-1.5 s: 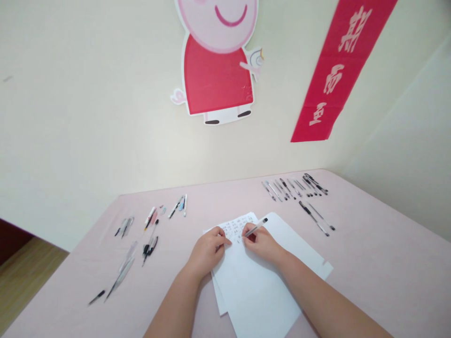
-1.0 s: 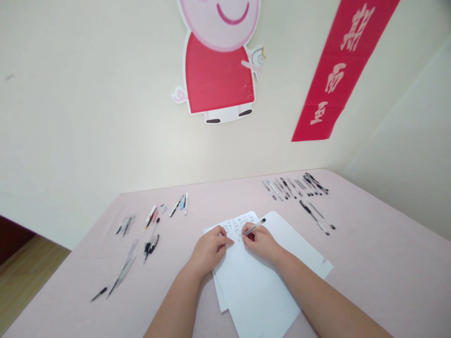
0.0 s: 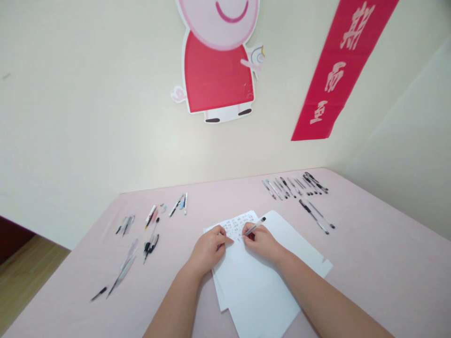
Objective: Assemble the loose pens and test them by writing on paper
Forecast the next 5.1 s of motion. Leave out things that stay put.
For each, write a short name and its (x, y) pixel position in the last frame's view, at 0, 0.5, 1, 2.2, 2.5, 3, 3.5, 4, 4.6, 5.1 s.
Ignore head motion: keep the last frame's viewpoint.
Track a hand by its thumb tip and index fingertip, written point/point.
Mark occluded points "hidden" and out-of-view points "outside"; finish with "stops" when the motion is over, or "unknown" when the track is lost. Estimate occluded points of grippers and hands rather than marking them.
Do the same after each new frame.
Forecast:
clear pen with black end: (254, 226) (255, 227) (259, 222) (258, 222) (262, 222) (259, 224) (254, 230) (250, 225) (246, 227) (244, 227)
left hand: (222, 245)/(236, 242) (222, 246)/(236, 242) (215, 235)/(224, 230) (218, 231)/(223, 227) (221, 230)/(223, 228) (218, 226)/(219, 216) (216, 224)/(214, 221) (219, 228)/(217, 226) (223, 231)/(221, 229) (224, 231)/(223, 233)
right hand: (247, 238)/(244, 239) (247, 239)/(244, 240) (247, 232)/(246, 234) (247, 228)/(246, 228) (250, 225)/(247, 225) (249, 225)/(245, 225) (246, 229)/(241, 227) (246, 225)/(244, 225) (244, 228)/(241, 226) (247, 224)/(240, 226)

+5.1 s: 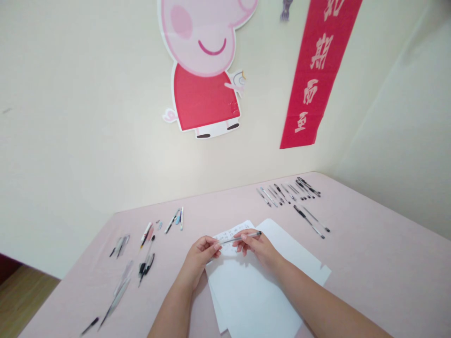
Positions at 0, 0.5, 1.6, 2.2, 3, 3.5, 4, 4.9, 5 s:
clear pen with black end: (240, 238) (239, 239) (229, 232) (229, 237) (285, 217) (303, 225) (304, 230) (303, 225) (303, 225)
left hand: (220, 245)/(219, 247) (220, 247)/(219, 248) (213, 239)/(212, 240) (212, 238)/(212, 238) (218, 244)/(218, 238) (216, 244)/(217, 239) (216, 245)/(217, 241) (182, 222)/(180, 215) (180, 221)/(178, 217)
right hand: (242, 236)/(235, 238) (241, 236)/(234, 238) (246, 229)/(243, 222) (242, 238)/(239, 237) (297, 226)/(295, 227) (310, 229)/(307, 231) (298, 223)/(302, 225) (244, 247)/(243, 253) (243, 249)/(242, 254)

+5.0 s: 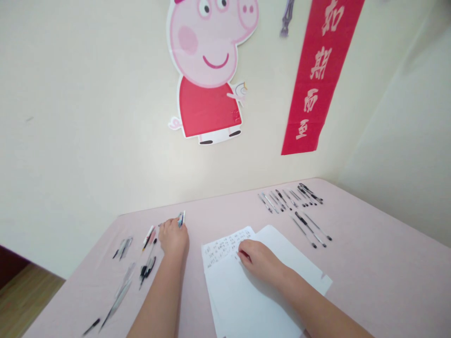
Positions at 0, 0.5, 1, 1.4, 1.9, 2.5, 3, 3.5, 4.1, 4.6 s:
white pen barrel: (184, 219) (185, 220) (196, 222) (196, 224) (206, 217) (233, 225) (227, 227) (216, 228) (230, 228) (228, 227)
thin dark blue ink refill: (182, 219) (182, 220) (195, 222) (194, 226) (206, 220) (236, 220) (233, 221) (245, 215) (254, 213) (253, 214)
left hand: (182, 224)/(180, 220) (184, 228)/(181, 229) (189, 233)/(190, 235) (187, 235)/(189, 234) (199, 232)/(201, 229) (234, 242)/(231, 240) (232, 242)/(233, 242) (223, 239)/(223, 236) (221, 243)/(225, 242) (217, 241)/(222, 238)
right hand: (243, 254)/(242, 260) (241, 256)/(239, 262) (241, 257)/(239, 263) (241, 256)/(239, 261) (241, 256)/(238, 260) (232, 225)/(235, 233) (230, 228)/(231, 236) (241, 221)/(239, 228) (247, 216)/(244, 218) (245, 218)/(243, 219)

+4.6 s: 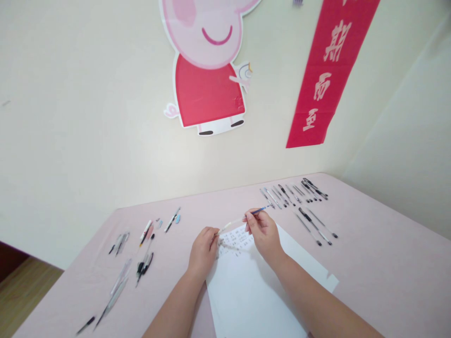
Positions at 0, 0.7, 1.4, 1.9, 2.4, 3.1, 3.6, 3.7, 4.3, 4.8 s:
white pen barrel: (230, 225) (227, 228) (230, 232) (234, 231) (234, 230) (235, 230) (235, 230) (235, 229) (232, 247) (236, 251)
thin dark blue ink refill: (258, 211) (237, 222) hidden hidden hidden hidden hidden hidden hidden hidden
left hand: (217, 237)/(222, 235) (218, 236)/(223, 233) (225, 243)/(228, 237) (181, 225)/(181, 218) (187, 226)/(186, 222) (178, 217)/(178, 217) (179, 218)/(180, 221) (179, 219)/(179, 220) (223, 226)/(222, 225) (221, 228)/(219, 226)
right hand: (248, 215)/(246, 216) (236, 225)/(231, 221) (231, 229)/(229, 230) (236, 225)/(235, 230) (237, 224)/(235, 229) (237, 223)/(236, 227) (237, 223)/(236, 228) (237, 223)/(236, 228) (228, 235)/(231, 243) (226, 240)/(231, 246)

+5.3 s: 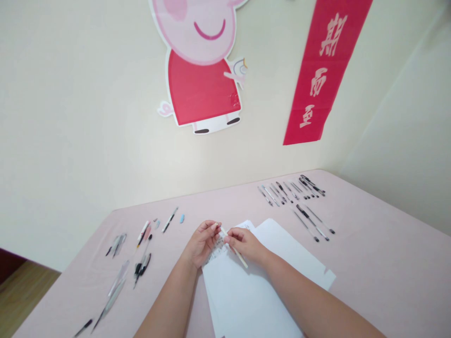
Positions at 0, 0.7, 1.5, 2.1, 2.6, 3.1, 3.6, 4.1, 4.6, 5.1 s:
white pen barrel: (235, 248) (234, 250) (235, 249) (235, 246) (233, 244) (229, 232) stops
right hand: (223, 239)/(230, 246) (222, 241)/(229, 246) (222, 241)/(229, 247) (223, 239)/(228, 244) (225, 234)/(228, 243) (228, 236)/(230, 233) (228, 235)/(230, 229) (228, 234)/(230, 231) (228, 233)/(230, 234) (227, 234)/(229, 237)

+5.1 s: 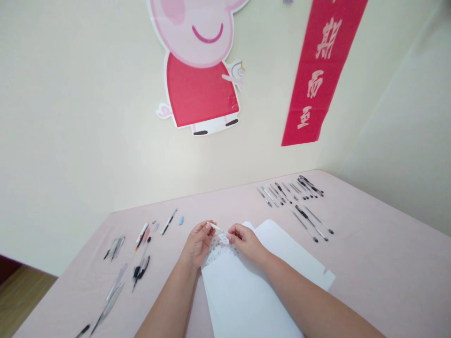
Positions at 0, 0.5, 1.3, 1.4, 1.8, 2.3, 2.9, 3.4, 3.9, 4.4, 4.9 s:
white pen barrel: (225, 234) (225, 235) (245, 224) (250, 220) (257, 221) (257, 232) (254, 236) (254, 237) (254, 236) (261, 226) (259, 232)
left hand: (212, 225)/(211, 222) (212, 225)/(212, 223) (225, 232)/(222, 223) (228, 235)/(225, 227) (229, 244)/(235, 243) (225, 248)/(237, 249) stops
right hand: (227, 236)/(229, 238) (226, 237)/(229, 241) (238, 219)/(228, 222) (241, 215)/(234, 217) (239, 230)/(242, 230) (245, 245)/(245, 246) (244, 247)/(243, 249) (245, 248)/(244, 250) (245, 247)/(245, 249) (244, 236)/(248, 239) (244, 240)/(243, 240)

